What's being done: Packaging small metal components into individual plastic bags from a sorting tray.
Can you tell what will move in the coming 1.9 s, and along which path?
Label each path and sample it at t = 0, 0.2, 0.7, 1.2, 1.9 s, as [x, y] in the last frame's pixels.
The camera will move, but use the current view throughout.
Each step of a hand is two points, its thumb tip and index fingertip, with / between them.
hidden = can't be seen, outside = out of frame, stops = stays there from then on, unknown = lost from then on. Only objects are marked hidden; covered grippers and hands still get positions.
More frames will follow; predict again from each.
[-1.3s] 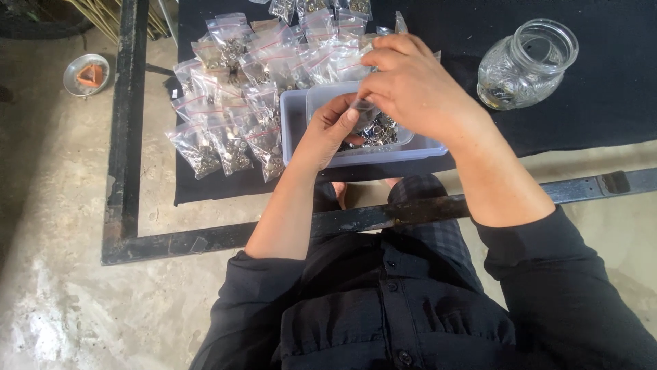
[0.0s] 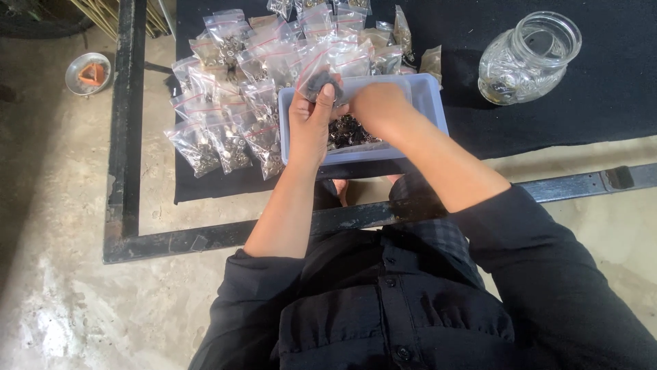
small clear zip bag with dark metal parts: [319, 80] [314, 78] [313, 79] [316, 80] [357, 104]
left hand: [328, 88]/[324, 68] [321, 84]/[318, 70] [318, 83]/[310, 67] [319, 86]/[310, 61] [343, 99]/[363, 82]
right hand: [371, 114]/[371, 125] [366, 113]/[369, 124] [350, 127]/[352, 124] [364, 112]/[361, 110] [382, 66]/[378, 58]

